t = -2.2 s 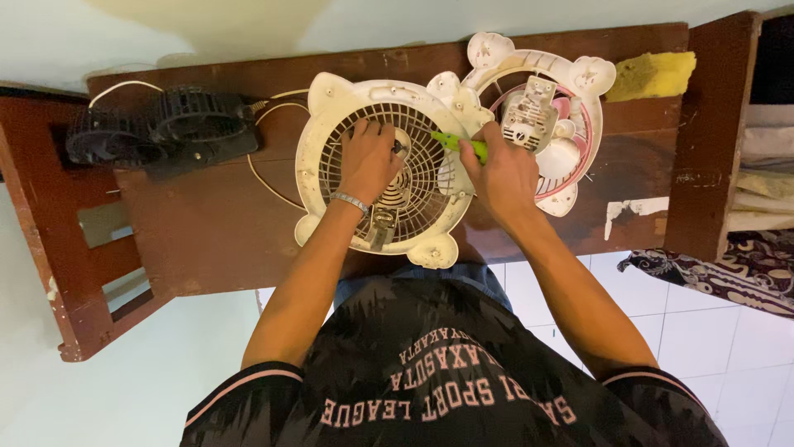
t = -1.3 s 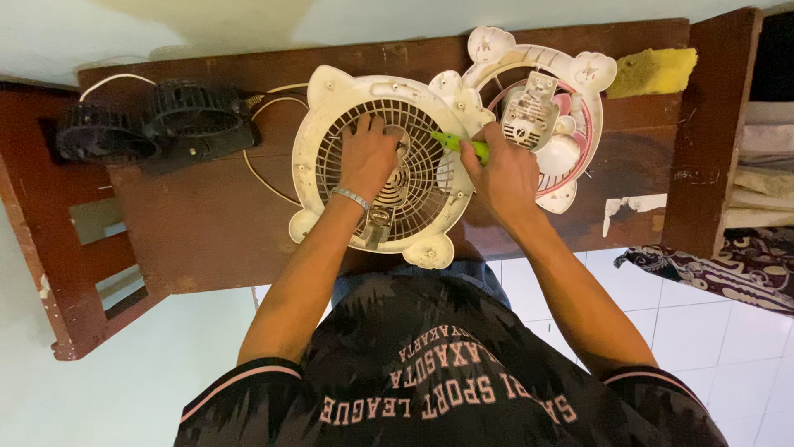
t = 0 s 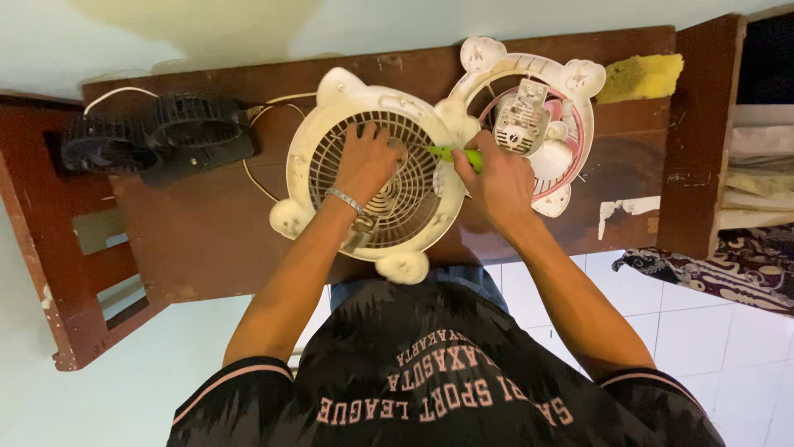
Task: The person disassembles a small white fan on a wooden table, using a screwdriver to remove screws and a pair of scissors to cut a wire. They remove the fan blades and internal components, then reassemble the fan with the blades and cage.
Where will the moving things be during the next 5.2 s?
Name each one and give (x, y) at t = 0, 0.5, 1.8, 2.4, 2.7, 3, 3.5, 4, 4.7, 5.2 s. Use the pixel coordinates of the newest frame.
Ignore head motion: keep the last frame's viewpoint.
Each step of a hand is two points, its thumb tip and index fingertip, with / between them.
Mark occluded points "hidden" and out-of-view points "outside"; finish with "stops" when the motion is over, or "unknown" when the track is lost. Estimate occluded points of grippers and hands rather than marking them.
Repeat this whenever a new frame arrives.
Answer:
cream fan cage housing: (376, 173) (370, 176) (359, 185) (355, 185) (349, 179) (351, 177) (356, 178) (361, 175) stops
green-handled screwdriver: (447, 154) (427, 151) (427, 195) (422, 184) (416, 179) (414, 178) (449, 175) (490, 148) (474, 205) (472, 204)
small metal fan motor: hidden hidden (374, 177) (359, 178) (360, 171) (357, 168) (358, 164) (357, 165) (360, 159) (342, 156)
left hand: (393, 158)/(400, 147) (374, 176)/(383, 151) (392, 194)/(374, 183) (390, 199)/(378, 188) (387, 201)/(374, 187) (386, 198)/(373, 185) (375, 190)/(364, 175) (379, 204)/(365, 174) (375, 173)/(358, 165) (337, 167)/(326, 152)
right hand: (455, 154)/(473, 151) (431, 148)/(448, 140) (437, 194)/(454, 198) (432, 192)/(446, 179) (423, 182)/(437, 169) (422, 179)/(435, 168) (471, 172)/(475, 172) (517, 173)/(511, 170) (457, 212)/(479, 196) (460, 209)/(477, 197)

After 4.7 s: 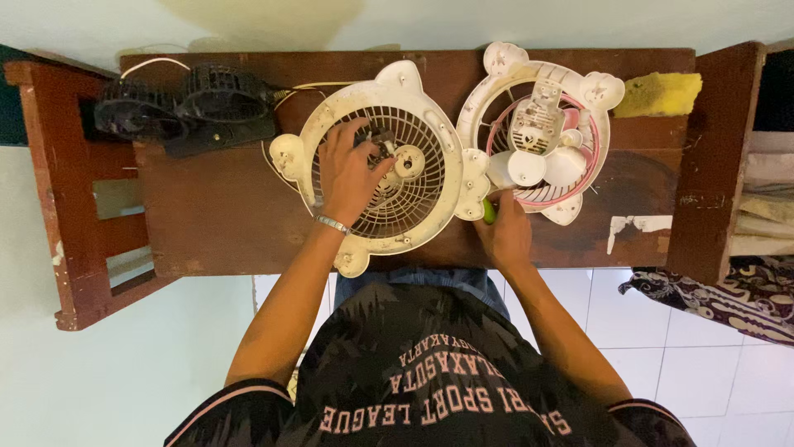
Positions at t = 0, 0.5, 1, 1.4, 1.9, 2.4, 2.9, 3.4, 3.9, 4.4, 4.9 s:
green-handled screwdriver: (488, 206) (486, 205) (503, 193) (508, 170) (501, 158) (505, 160) (503, 159) (495, 155) (397, 132) (383, 118) (370, 139)
small metal fan motor: (380, 148) (361, 145) (369, 148) (370, 148) (370, 148) (370, 148) (370, 148) (370, 148) (371, 149) (368, 148) (363, 148)
left hand: (392, 164)/(376, 155) (355, 156)/(345, 141) (364, 178)/(347, 150) (340, 191)/(348, 189) (343, 195)/(347, 188) (346, 183)/(344, 177) (347, 169)/(343, 167) (351, 184)/(350, 185) (358, 171)/(353, 171) (353, 170)/(352, 172) (361, 147)/(360, 131)
right hand: (470, 211)/(493, 198) (473, 209)/(491, 198) (509, 208)/(519, 206) (515, 200)/(519, 181) (474, 180)/(498, 175) (479, 184)/(497, 183) (478, 183)/(496, 183) (482, 165)/(504, 170) (399, 158)/(406, 143) (386, 144)/(391, 119) (379, 158)/(384, 147)

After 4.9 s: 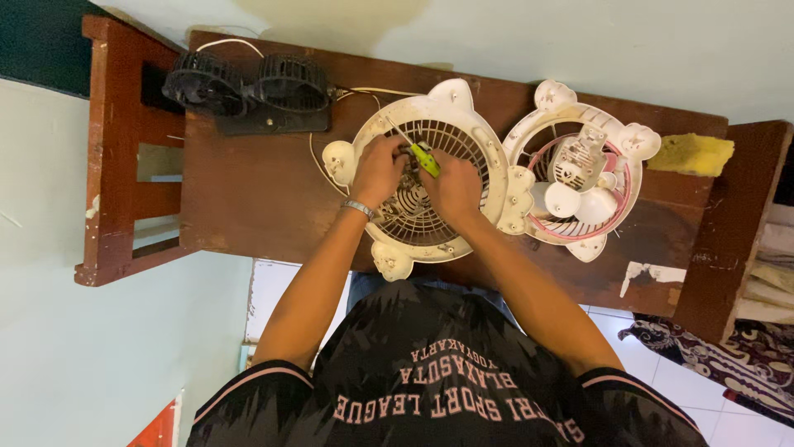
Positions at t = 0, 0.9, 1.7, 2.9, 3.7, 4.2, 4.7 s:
green-handled screwdriver: (416, 150) (464, 139) (452, 139) (468, 153) (460, 143) (467, 139) (463, 137)
small metal fan motor: (407, 158) (439, 156) (435, 160) (447, 162) (430, 159) stops
left hand: (404, 156)/(406, 141) (430, 157)/(429, 149) (432, 152)/(432, 149) (430, 177)/(432, 171) (428, 155)/(428, 145) (432, 149)/(425, 145) (432, 145)/(424, 143)
right hand: (421, 170)/(427, 160) (448, 162)/(448, 160) (439, 164)/(438, 158) (447, 171)/(445, 166) (445, 170)/(440, 165) (445, 161)/(443, 159) (441, 156)/(441, 157)

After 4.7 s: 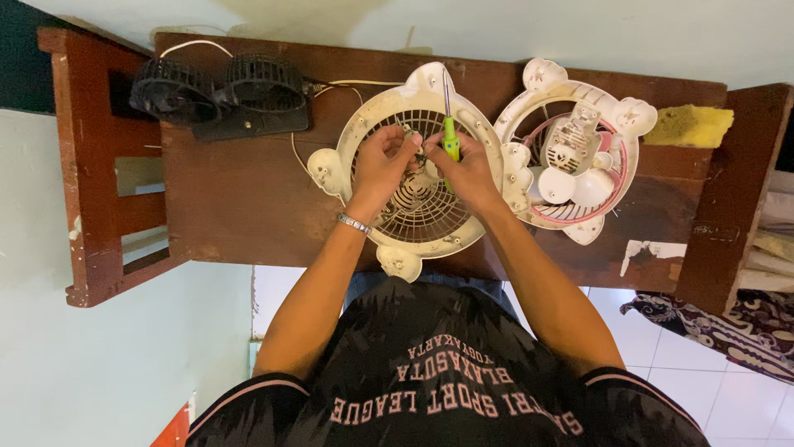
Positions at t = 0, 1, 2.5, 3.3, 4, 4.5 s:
green-handled screwdriver: (448, 127) (442, 124) (444, 155) (465, 211) stops
small metal fan motor: (418, 150) (414, 146) (408, 147) (438, 210) stops
left hand: (417, 138)/(410, 135) (414, 135)/(404, 132) (409, 134)/(404, 119) (427, 204)/(430, 183) (429, 296)/(432, 288) (387, 247)/(387, 242)
right hand: (428, 148)/(428, 149) (424, 149)/(425, 150) (441, 167)/(452, 142) (489, 317)/(496, 307) (476, 319)/(488, 307) (432, 295)/(444, 285)

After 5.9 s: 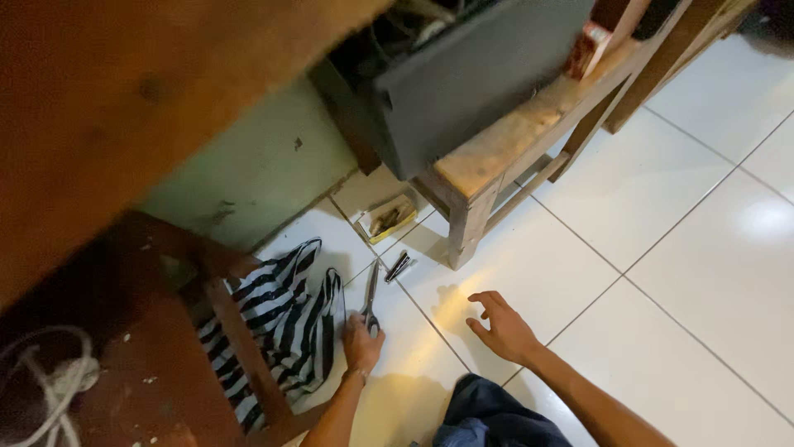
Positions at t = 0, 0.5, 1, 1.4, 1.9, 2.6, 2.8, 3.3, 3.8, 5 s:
black-handled scissors: (370, 304) (425, 330) (257, 241) outside outside hidden hidden hidden hidden hidden
small metal fan motor: outside outside outside outside outside outside (38, 3) outside outside outside
left hand: (382, 331)/(364, 320) (438, 379)/(422, 351) (305, 355)/(289, 272) outside outside outside/(68, 4) outside outside outside outside
right hand: (470, 323)/(472, 301) (466, 340)/(463, 317) (261, 348)/(291, 262) outside unknown

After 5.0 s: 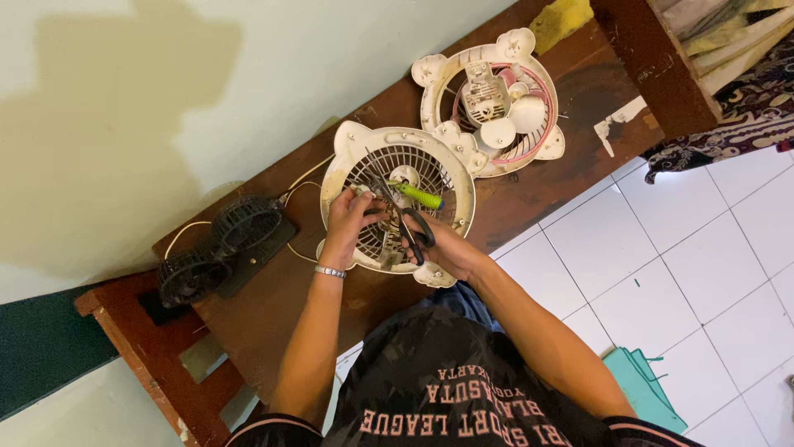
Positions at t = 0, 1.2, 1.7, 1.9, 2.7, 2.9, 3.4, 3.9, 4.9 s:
cream fan cage housing: (397, 201) (397, 201) (397, 201) (397, 201) (397, 201) (397, 201) (397, 201) (404, 204) (411, 215)
green-handled screwdriver: (414, 194) (414, 194) (414, 194) (414, 194) (414, 194) (414, 194) (412, 204) (430, 209) hidden
black-handled scissors: (402, 217) (407, 215) (498, 193) (501, 206) (483, 230) (491, 223) stops
small metal fan motor: (368, 196) (369, 194) (358, 192) (357, 197) (377, 201) (380, 203) (385, 204) (384, 198) (390, 194)
left hand: (368, 193)/(373, 193) (368, 195)/(373, 199) (355, 197)/(355, 187) (355, 198)/(349, 185) (393, 214)/(351, 176) (388, 213)/(350, 177) (384, 216)/(355, 179) (377, 209)/(371, 185) (364, 189)/(351, 172)
right hand: (408, 215)/(399, 219) (402, 224)/(403, 225) (491, 220)/(502, 191) (492, 230)/(508, 209) (476, 236)/(483, 211) (488, 218)/(497, 203) (417, 214)/(421, 198) (393, 203)/(394, 208) (407, 191)/(396, 195)

